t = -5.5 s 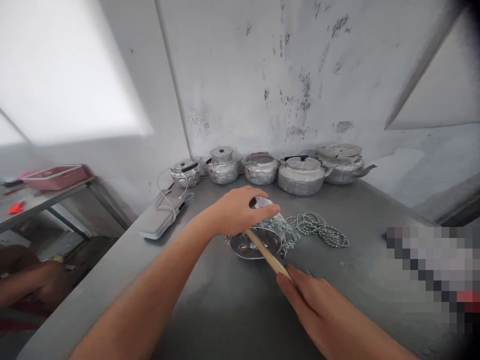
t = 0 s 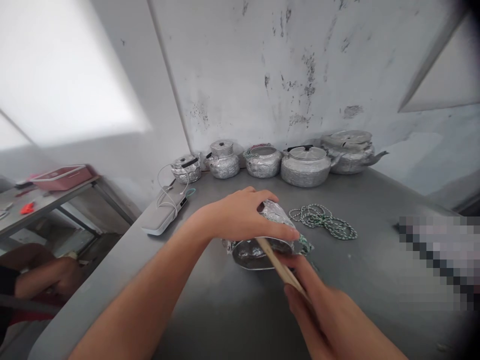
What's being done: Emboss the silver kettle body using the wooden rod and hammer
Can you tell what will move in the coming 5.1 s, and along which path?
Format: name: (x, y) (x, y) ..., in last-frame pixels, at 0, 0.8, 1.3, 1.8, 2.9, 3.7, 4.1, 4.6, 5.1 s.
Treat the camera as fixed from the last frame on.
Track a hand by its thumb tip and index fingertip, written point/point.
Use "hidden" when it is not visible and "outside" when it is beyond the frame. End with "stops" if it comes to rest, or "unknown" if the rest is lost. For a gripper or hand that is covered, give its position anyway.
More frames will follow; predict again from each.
left hand: (299, 236)/(281, 204) (298, 236)/(280, 205) (294, 233)/(281, 204) (299, 232)/(281, 204) (294, 231)/(281, 204) (297, 231)/(281, 204) (298, 232)/(281, 204) (300, 232)/(282, 204) (292, 230)/(269, 180)
right hand: (290, 285)/(273, 247) (289, 285)/(272, 254) (291, 288)/(274, 254) (290, 285)/(274, 252) (290, 291)/(273, 252) (289, 283)/(275, 274) (285, 285)/(273, 268) (285, 289)/(274, 279) unknown

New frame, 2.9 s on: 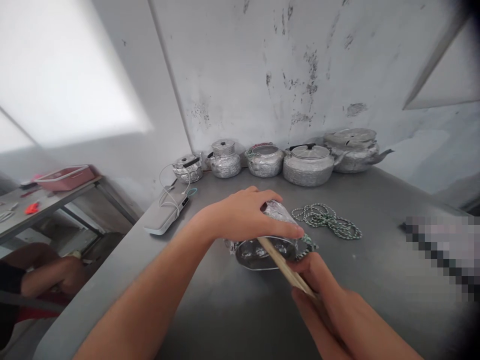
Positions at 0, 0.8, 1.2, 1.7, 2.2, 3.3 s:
dented silver kettle with cord-wrapped handle: (266, 238) (266, 238) (267, 239) (266, 238) (259, 231) (254, 227)
wooden-handled pointed hammer: (282, 265) (277, 267) (284, 265) (279, 268) hidden (287, 253)
left hand: (297, 231)/(284, 203) (300, 231)/(284, 204) (302, 232)/(284, 204) (303, 232)/(285, 204) (296, 230)/(271, 179) (276, 221)/(267, 194)
right hand: (293, 292)/(275, 252) (292, 284)/(278, 274) (288, 285)/(276, 269) (288, 290)/(277, 279) unknown

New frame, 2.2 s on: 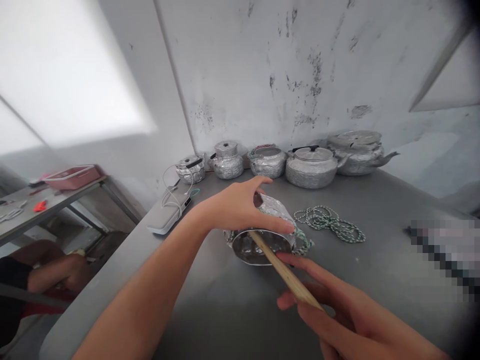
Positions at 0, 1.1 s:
left hand: (299, 232)/(275, 181) (279, 222)/(270, 195)

